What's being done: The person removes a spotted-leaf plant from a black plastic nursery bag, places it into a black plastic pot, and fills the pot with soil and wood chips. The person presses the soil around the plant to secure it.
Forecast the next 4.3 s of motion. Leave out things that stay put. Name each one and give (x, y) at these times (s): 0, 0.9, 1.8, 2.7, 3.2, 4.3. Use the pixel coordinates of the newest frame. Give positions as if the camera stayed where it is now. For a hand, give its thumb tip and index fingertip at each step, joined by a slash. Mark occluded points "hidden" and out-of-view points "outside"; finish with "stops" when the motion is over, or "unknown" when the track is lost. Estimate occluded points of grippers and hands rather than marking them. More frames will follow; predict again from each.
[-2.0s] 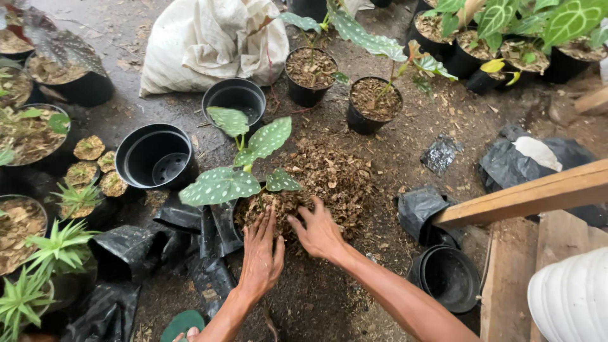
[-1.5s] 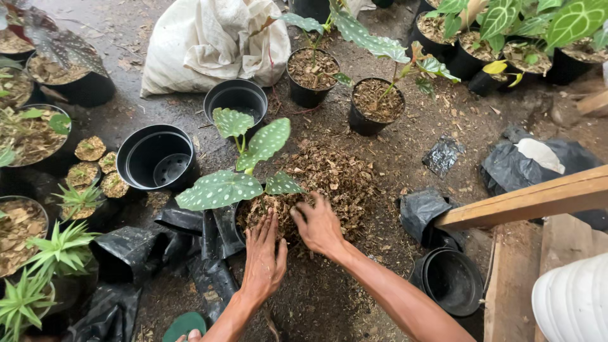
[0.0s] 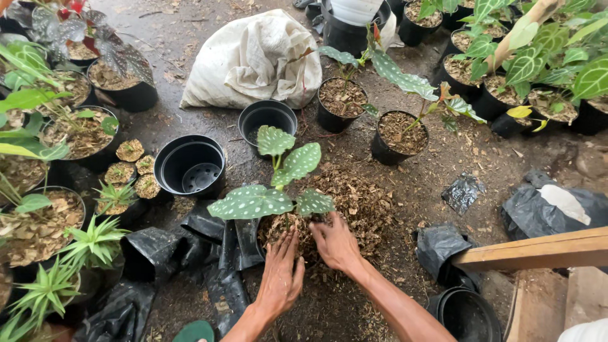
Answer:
left hand: (302, 259)/(293, 231) (300, 260)/(297, 233) (310, 282)/(299, 261) (293, 255)/(289, 232) (299, 261)/(294, 237) (295, 260)/(291, 234)
right hand: (314, 226)/(314, 224) (327, 285)/(315, 267) (339, 255)/(336, 230) (329, 230)/(324, 221) (339, 254)/(324, 235) (316, 288)/(311, 272)

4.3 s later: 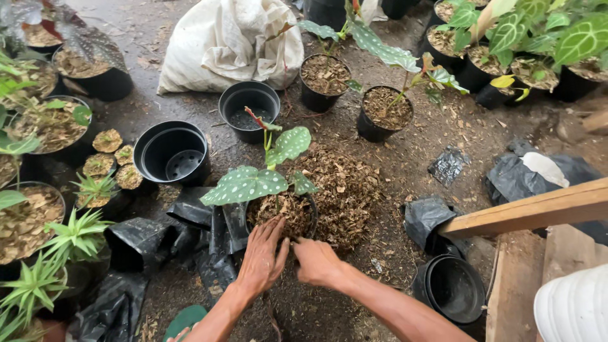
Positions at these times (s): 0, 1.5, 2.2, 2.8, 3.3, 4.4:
black plastic pot with spotted-leaf plant: (281, 217) (283, 212) (341, 167) (329, 141) (326, 135) (327, 148)
left hand: (286, 240)/(281, 216) (290, 248)/(278, 241) (311, 168)/(286, 172) (290, 137)/(285, 138) (287, 132)/(286, 134) (286, 136)/(289, 139)
right hand: (308, 266)/(303, 252) (307, 213)/(313, 211) (369, 175)/(369, 183) (379, 145)/(376, 147) (342, 183)/(334, 170) (359, 141)/(360, 144)

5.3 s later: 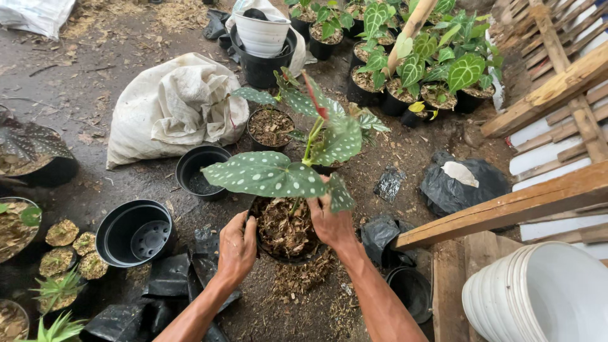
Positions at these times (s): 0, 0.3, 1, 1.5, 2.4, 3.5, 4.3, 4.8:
black plastic pot with spotted-leaf plant: (288, 226) (286, 221) (297, 241) (295, 236) (279, 210) (266, 198) (271, 228) (272, 233)
left hand: (252, 217)/(256, 217) (251, 215)/(253, 210) (263, 223)/(265, 226) (259, 219)/(259, 218) (240, 205)/(242, 206) (229, 208)/(232, 209) (244, 202)/(241, 195) (242, 208)/(243, 200)
right hand: (308, 189)/(304, 184) (315, 194)/(318, 193) (310, 205)/(303, 191) (305, 208)/(298, 191) (312, 194)/(309, 185) (302, 217)/(300, 212) (306, 214)/(305, 204) (305, 217)/(306, 221)

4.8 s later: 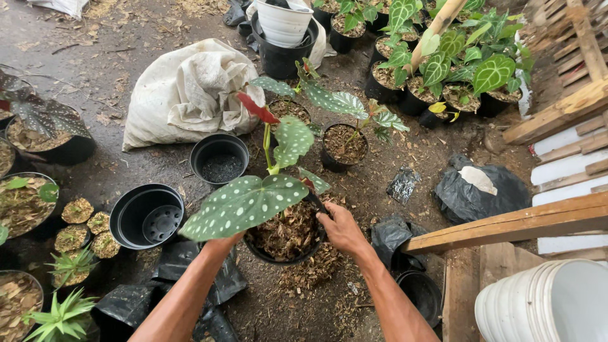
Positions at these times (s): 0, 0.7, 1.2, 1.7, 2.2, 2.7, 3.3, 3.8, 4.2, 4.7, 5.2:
black plastic pot with spotted-leaf plant: (283, 228) (295, 206) (309, 212) (302, 203) (303, 205) (302, 201) (295, 201) (290, 200) (286, 198) (290, 203) (308, 219)
left hand: (255, 200)/(256, 193) (255, 208)/(257, 203) (267, 213)/(273, 216) (259, 208)/(263, 204) (262, 213)/(264, 212) (263, 216)/(265, 213) (250, 203)/(255, 200) (247, 206)/(251, 200) (240, 197)/(242, 199) (245, 204)/(249, 197) (264, 216)/(269, 219)
right hand: (318, 214)/(318, 217) (330, 207)/(325, 204) (289, 232)/(285, 231) (289, 239)/(289, 204) (270, 231)/(274, 220) (265, 228)/(275, 212) (275, 236)/(274, 219) (288, 252)/(287, 230) (324, 230)/(318, 218) (303, 232)/(301, 221) (289, 237)/(287, 242)

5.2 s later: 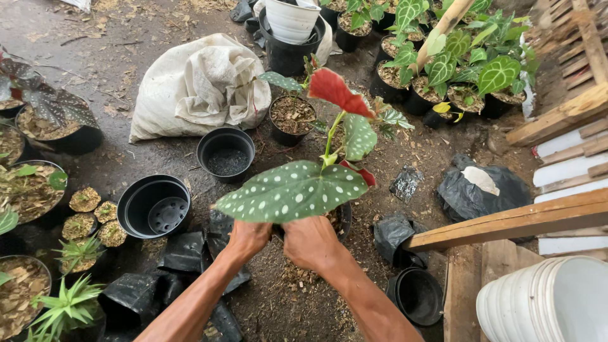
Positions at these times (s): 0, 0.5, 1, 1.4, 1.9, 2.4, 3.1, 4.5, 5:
black plastic pot with spotted-leaf plant: (312, 211) (300, 210) (297, 211) (300, 221) (305, 229) (296, 209) (294, 204) (291, 185) (286, 188)
left hand: (268, 207)/(273, 211) (255, 200)/(262, 202) (251, 203)/(256, 200) (259, 203)/(267, 193) (262, 206)/(270, 206) (253, 189)/(255, 208) (246, 194)/(251, 192) (270, 197)/(257, 171) (270, 198)/(253, 185)
right hand: (293, 227)/(290, 232) (332, 207)/(326, 201) (330, 198)/(330, 200) (328, 190)/(326, 194) (324, 191)/(317, 197) (330, 186)/(326, 182) (319, 214)/(327, 200) (321, 202)/(322, 194) (317, 207)/(317, 201)

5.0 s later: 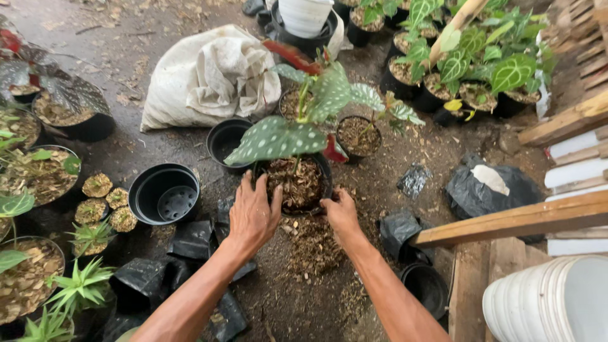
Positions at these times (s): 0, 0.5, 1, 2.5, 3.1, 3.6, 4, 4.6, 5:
black plastic pot with spotted-leaf plant: (294, 182) (276, 208) (269, 224) (273, 229) (285, 235) stops
handful of soil and wood chips: hidden hidden hidden hidden hidden hidden (334, 239) (333, 244) (303, 245)
left hand: (278, 191)/(262, 178) (282, 227)/(269, 225) (263, 246)/(246, 251) (263, 245)/(248, 238) (266, 252)/(254, 222) (270, 250)/(259, 221) (270, 249)/(257, 231) stops
right hand: (323, 202)/(324, 197) (302, 222)/(304, 218) (292, 239)/(293, 238) (296, 240)/(297, 238) (321, 230)/(318, 215) (319, 241)/(320, 217) (351, 230)/(346, 237) (323, 246)/(324, 237) (305, 258)/(302, 243)

